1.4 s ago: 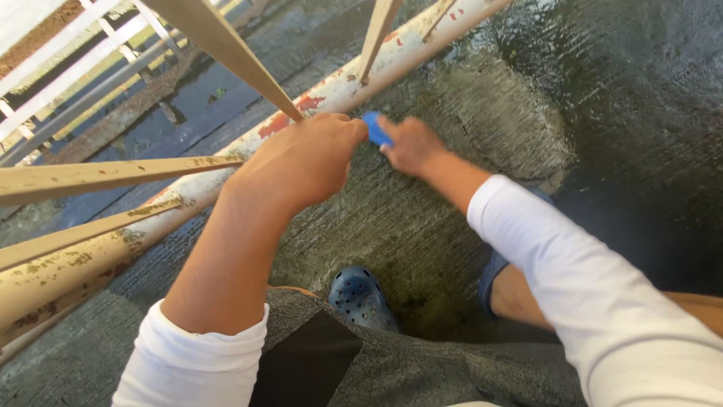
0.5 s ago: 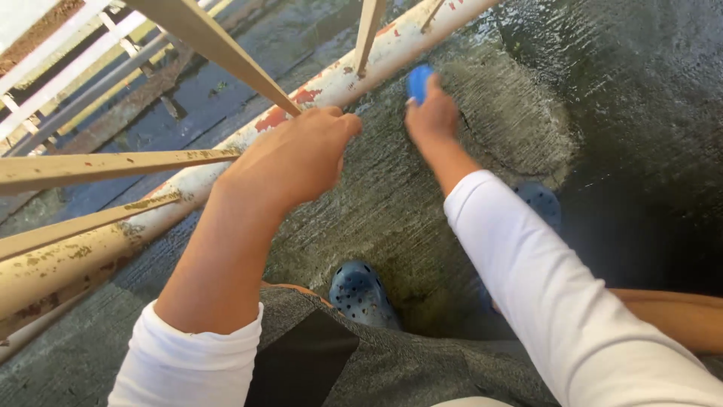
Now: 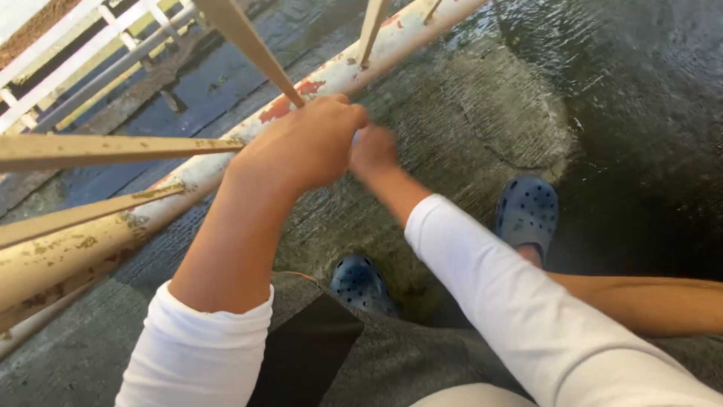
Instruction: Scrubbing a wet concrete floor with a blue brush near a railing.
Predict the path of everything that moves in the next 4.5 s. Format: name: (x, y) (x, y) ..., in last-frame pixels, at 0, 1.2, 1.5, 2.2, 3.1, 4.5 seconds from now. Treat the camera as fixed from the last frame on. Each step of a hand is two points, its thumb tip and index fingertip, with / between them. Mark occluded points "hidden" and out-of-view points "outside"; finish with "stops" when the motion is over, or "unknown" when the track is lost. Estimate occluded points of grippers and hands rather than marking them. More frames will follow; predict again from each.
blue scrub brush: (357, 137) (537, 169) (530, 213) (488, 216) (486, 207) (506, 181)
left hand: (337, 140)/(357, 129) (425, 144)/(431, 144) (439, 167)/(445, 165) (468, 231)/(475, 225) (476, 231)/(483, 224) (480, 226)/(487, 221)
right hand: (343, 138)/(357, 130) (536, 187)/(545, 159) (517, 226)/(533, 205) (488, 219)/(495, 196) (482, 221)/(484, 200) (505, 182)/(515, 162)

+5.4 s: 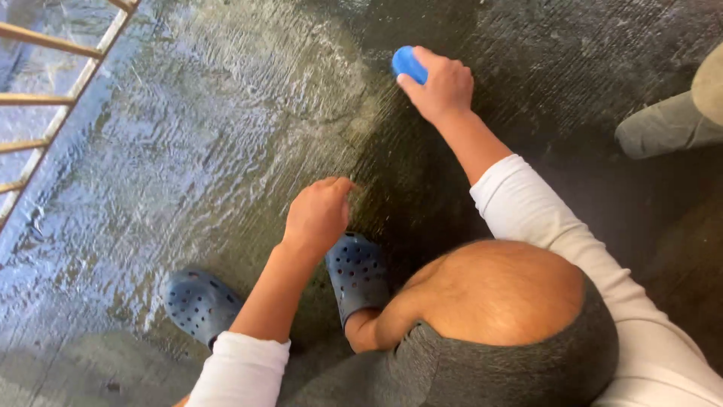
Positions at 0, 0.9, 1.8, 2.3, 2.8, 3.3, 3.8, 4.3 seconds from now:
blue scrub brush: (411, 66) (419, 81) (432, 98) (439, 97) (440, 88) (441, 79) (439, 73) (432, 78)
left hand: (342, 197)/(349, 188) (342, 205)/(349, 195) (333, 196)/(339, 185) (333, 192)/(340, 183) (330, 193)/(338, 183) (326, 190)/(333, 182) (325, 190)/(332, 181) (319, 190)/(326, 180)
right hand: (393, 91)/(405, 63) (405, 92)/(422, 66) (420, 107)/(435, 87) (418, 110)/(433, 90) (422, 99)/(437, 80) (421, 91)/(438, 75) (428, 82)/(442, 59) (418, 89)/(432, 70)

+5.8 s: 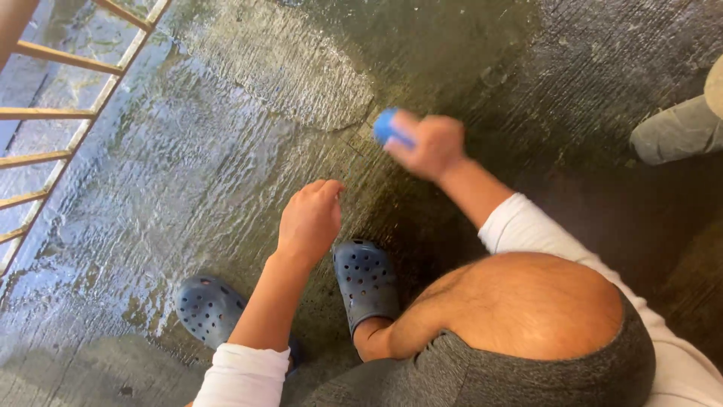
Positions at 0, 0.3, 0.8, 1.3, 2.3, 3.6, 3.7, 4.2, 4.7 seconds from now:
blue scrub brush: (393, 130) (379, 141) (403, 117) (418, 124) (445, 138) (383, 253) (387, 243) (384, 241) (405, 225)
left hand: (335, 199)/(339, 190) (334, 198)/(339, 187) (331, 193)/(337, 185) (332, 196)/(338, 188) (337, 196)/(344, 186) (362, 199)/(371, 194) (361, 202)/(371, 196) (366, 195)/(374, 190) (367, 193)/(375, 188)
right hand: (386, 144)/(396, 120) (368, 157)/(380, 139) (393, 130)/(410, 115) (405, 137)/(420, 116) (432, 150)/(449, 136) (373, 264)/(381, 247) (376, 253)/(385, 237) (373, 251)/(382, 234) (392, 231)/(404, 218)

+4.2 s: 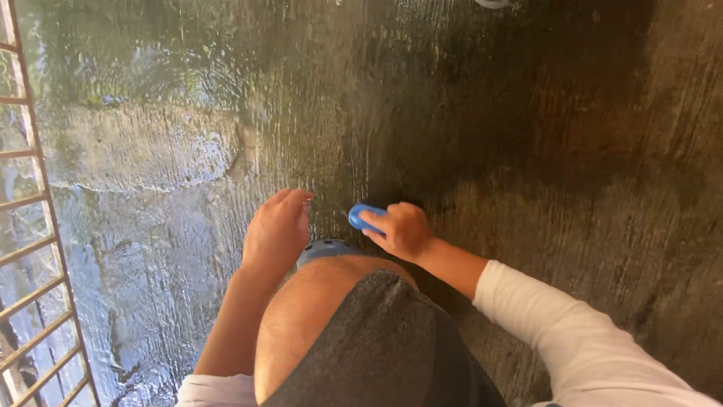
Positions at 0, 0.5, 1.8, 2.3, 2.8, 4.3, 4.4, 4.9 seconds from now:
blue scrub brush: (368, 219) (372, 194) (344, 167) (368, 195) (404, 133) hidden hidden hidden
left hand: (303, 208)/(309, 197) (301, 207)/(306, 196) (301, 218)/(304, 205) (284, 214)/(286, 198) (294, 186)/(294, 165) (273, 176)/(281, 168) (271, 183)/(281, 171) (279, 175)/(285, 167)
right hand: (366, 234)/(362, 216) (366, 208)/(367, 190) (342, 186)/(337, 166) (367, 207)/(364, 189) (400, 154)/(410, 124) (275, 152)/(286, 144) (271, 195)/(280, 184) (285, 168)/(298, 167)

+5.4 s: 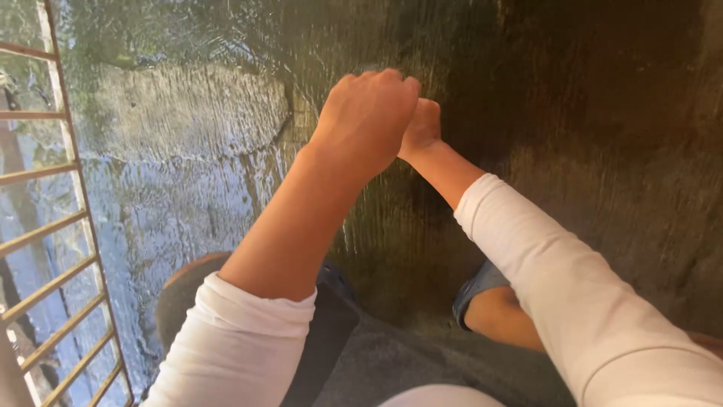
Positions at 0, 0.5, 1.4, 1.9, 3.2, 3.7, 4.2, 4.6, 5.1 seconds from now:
blue scrub brush: hidden hidden (383, 207) (373, 58) (583, 173) (653, 122) (658, 76) (669, 98) (606, 110)
left hand: (380, 123)/(394, 108) (374, 123)/(388, 102) (371, 104)/(382, 90) (361, 108)/(370, 101) (574, 191)/(567, 162) (649, 127)/(641, 108) (651, 90)/(646, 66) (659, 115)/(659, 91) (603, 131)/(599, 95)
right hand: (369, 122)/(384, 117) (360, 130)/(375, 123) (377, 224)/(387, 211) (371, 81)/(388, 71) outside (700, 148)/(708, 122) unknown

